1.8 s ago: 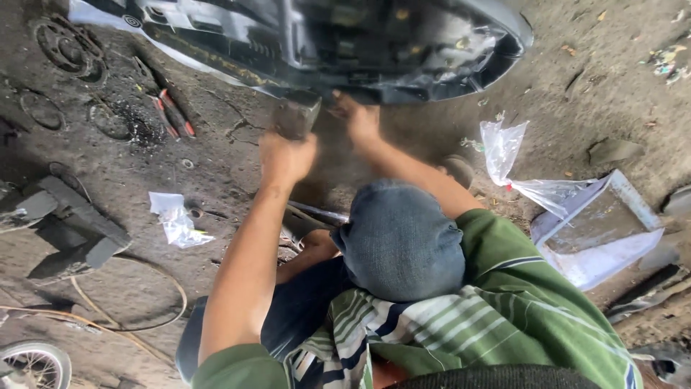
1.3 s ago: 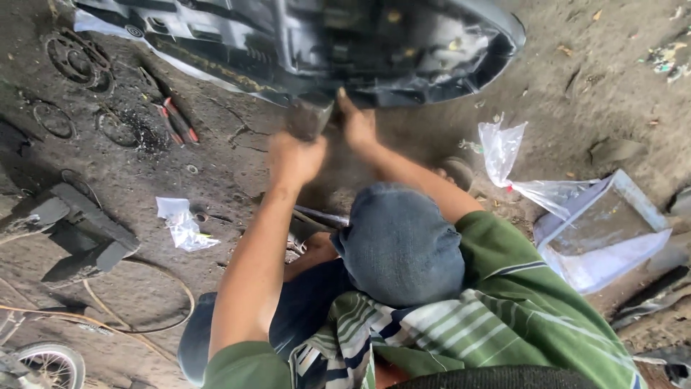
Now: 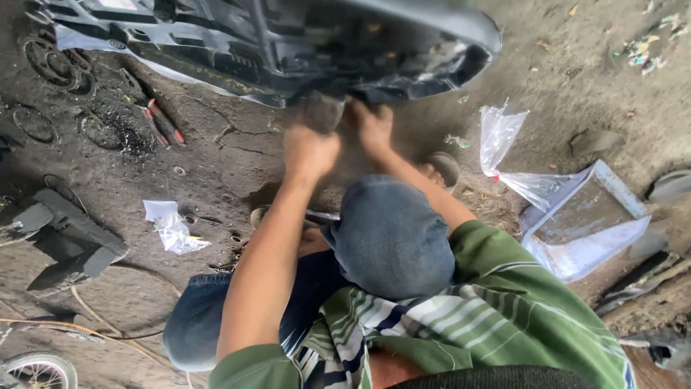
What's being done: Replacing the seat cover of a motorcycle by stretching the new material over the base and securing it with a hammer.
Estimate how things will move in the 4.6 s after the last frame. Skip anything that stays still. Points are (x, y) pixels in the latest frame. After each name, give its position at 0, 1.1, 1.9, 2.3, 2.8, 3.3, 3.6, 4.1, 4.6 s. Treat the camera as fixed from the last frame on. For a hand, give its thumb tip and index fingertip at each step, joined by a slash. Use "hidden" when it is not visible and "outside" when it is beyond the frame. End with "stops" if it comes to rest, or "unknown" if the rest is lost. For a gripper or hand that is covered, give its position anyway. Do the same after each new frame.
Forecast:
black motorcycle seat: (292, 45) (288, 47) (316, 40) (334, 3) outside (321, 138) (403, 93) (373, 72) (380, 80)
metal pneumatic staple gun: (320, 115) (339, 109) (227, 168) (243, 164) (194, 185) stops
left hand: (332, 133)/(321, 127) (342, 129)/(334, 115) (248, 179)/(238, 174) (246, 164)/(232, 157) (210, 72)/(132, 32) (160, 115)/(120, 116) (190, 46)/(191, 73) (181, 43)/(165, 57) (328, 99)/(241, 33)
right hand: (352, 96)/(357, 102) (372, 95)/(376, 97) (380, 77)/(391, 89) (387, 87)/(408, 84) (280, 36)/(271, 12) (339, 35)/(340, 11) (328, 28)/outside (293, 129)/(242, 5) (311, 136)/(276, 12)

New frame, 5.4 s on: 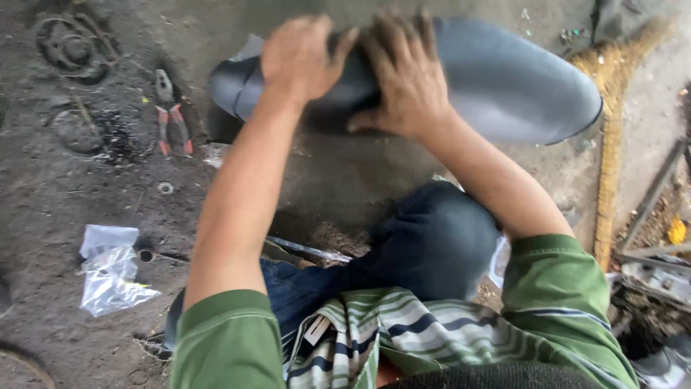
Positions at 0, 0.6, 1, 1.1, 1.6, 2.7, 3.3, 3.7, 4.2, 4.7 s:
black motorcycle seat: (416, 82) (413, 92) (410, 86) (410, 90) (409, 77) (404, 83) (386, 93) (389, 90) (380, 100) (376, 103)
metal pneumatic staple gun: (216, 157) (216, 157) (216, 157) (216, 157) (216, 157) (216, 157) (216, 157) (218, 175) (320, 116) (322, 114)
left hand: (352, 36)/(320, 36) (360, 83)/(336, 43) (368, 87)/(320, 35) (367, 83)/(318, 37) (366, 65)/(321, 39) (347, 116)/(345, 116) (242, 156)/(233, 142) (222, 192)/(193, 179) (327, 144)/(293, 143) (320, 144)/(298, 142)
right hand: (347, 121)/(362, 29) (349, 108)/(361, 30) (348, 102)/(360, 30) (350, 94)/(362, 34) (361, 109)/(383, 47) (346, 131)/(353, 140) (337, 128)/(346, 139) (339, 128)/(347, 139) (334, 129)/(341, 140) (329, 129)/(343, 146)

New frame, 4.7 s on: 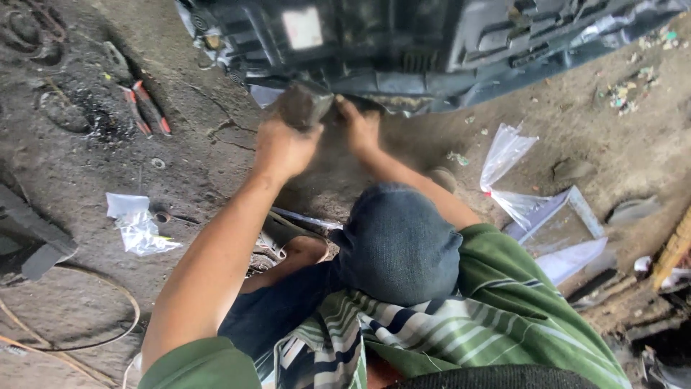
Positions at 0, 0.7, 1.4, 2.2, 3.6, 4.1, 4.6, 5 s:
black motorcycle seat: (405, 52) (417, 40) (407, 15) (478, 98) (476, 72) (464, 79) (434, 12) (404, 23)
metal pneumatic staple gun: (302, 108) (238, 155) (221, 161) stops
left hand: (322, 125)/(298, 121) (257, 155)/(237, 149) (348, 86)/(346, 82) (348, 43)/(327, 40) (458, 42)/outside (453, 38)/outside (381, 82)/(381, 73) (374, 84)/(375, 68)
right hand: (339, 97)/(366, 108) (343, 94)/(356, 97) (364, 95)/(368, 109) (526, 40)/(567, 17) (421, 89)/outside (481, 74)/(498, 12) (410, 80)/(415, 73) (380, 104)/(381, 103)

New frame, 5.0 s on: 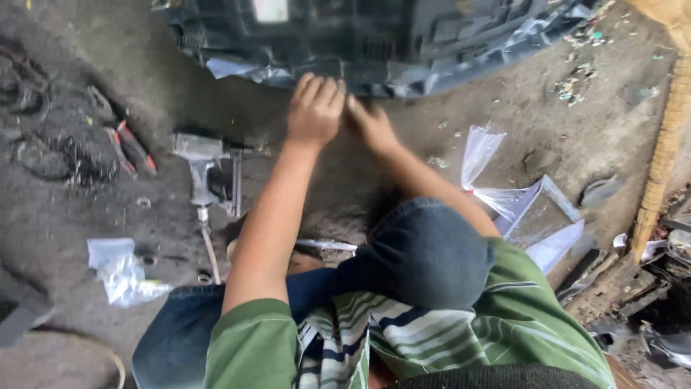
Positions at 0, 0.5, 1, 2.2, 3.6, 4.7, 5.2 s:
black motorcycle seat: (362, 38) (386, 37) (380, 49) (354, 60) (349, 62) (344, 62) (340, 53)
metal pneumatic staple gun: (207, 168) (207, 168) (211, 160) (310, 99) (335, 102) (353, 103) (318, 104)
left hand: (342, 89)/(341, 75) (324, 112)/(330, 94) (224, 177)/(205, 165) (302, 135)/(294, 132) (315, 132)/(317, 140) (331, 133)/(326, 127) (314, 131)/(298, 121)
right hand: (350, 109)/(352, 110) (350, 90)/(361, 102) (349, 90)/(350, 104) (331, 92)/(335, 106) (352, 117)/(358, 113) (361, 102)/(364, 107) (364, 100)/(370, 98)

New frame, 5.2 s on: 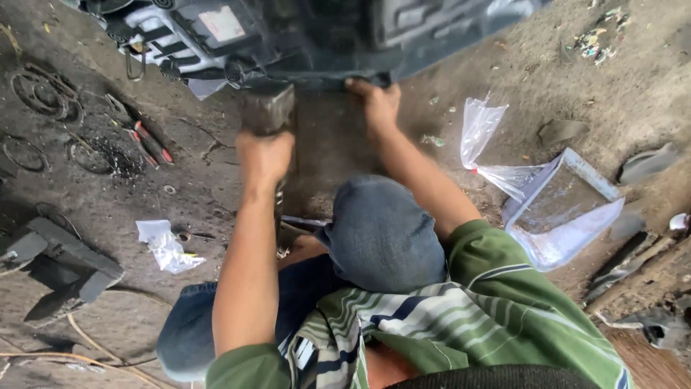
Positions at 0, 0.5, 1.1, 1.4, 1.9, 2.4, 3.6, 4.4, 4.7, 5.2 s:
black motorcycle seat: (318, 38) (379, 52) (378, 48) (370, 53) (364, 51) (366, 52) (351, 47) (385, 67) (392, 63) (439, 14)
metal pneumatic staple gun: (268, 113) (289, 108) (297, 100) (295, 97) (309, 115) (318, 111) (315, 111) (317, 116) (326, 111) (246, 167)
left hand: (290, 133)/(278, 122) (302, 131)/(282, 124) (295, 122)/(296, 120) (298, 120)/(289, 110) (314, 139)/(313, 141) (327, 134)/(312, 118) (316, 134)/(312, 128) (323, 139)/(316, 122) (328, 136)/(313, 112) (270, 178)/(257, 161)
right hand: (350, 86)/(362, 81) (327, 86)/(334, 93) (329, 90)/(343, 95) (347, 99)/(360, 95) (344, 100)/(358, 93) (346, 98)/(358, 93) (364, 97)/(375, 92) (336, 96)/(339, 102) (341, 97)/(342, 103) (393, 59)/(393, 72)

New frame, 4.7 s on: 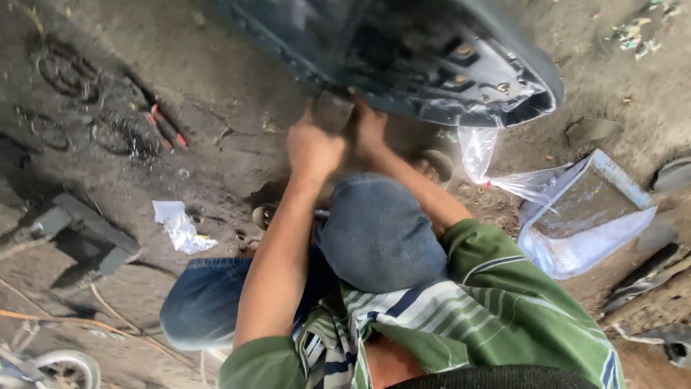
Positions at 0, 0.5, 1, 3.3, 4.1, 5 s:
black motorcycle seat: (405, 56) (454, 7) outside (229, 51) (386, 18) (424, 23)
metal pneumatic staple gun: (330, 112) (249, 170) (253, 169) (261, 199) stops
left hand: (333, 137)/(318, 112) (276, 178)/(264, 159) (259, 164)/(244, 155) (310, 102)/(295, 97) (324, 96)/(321, 88) (299, 142)/(285, 134)
right hand: (350, 93)/(351, 99) (402, 57)/(402, 69) (447, 87)/(471, 73) unknown

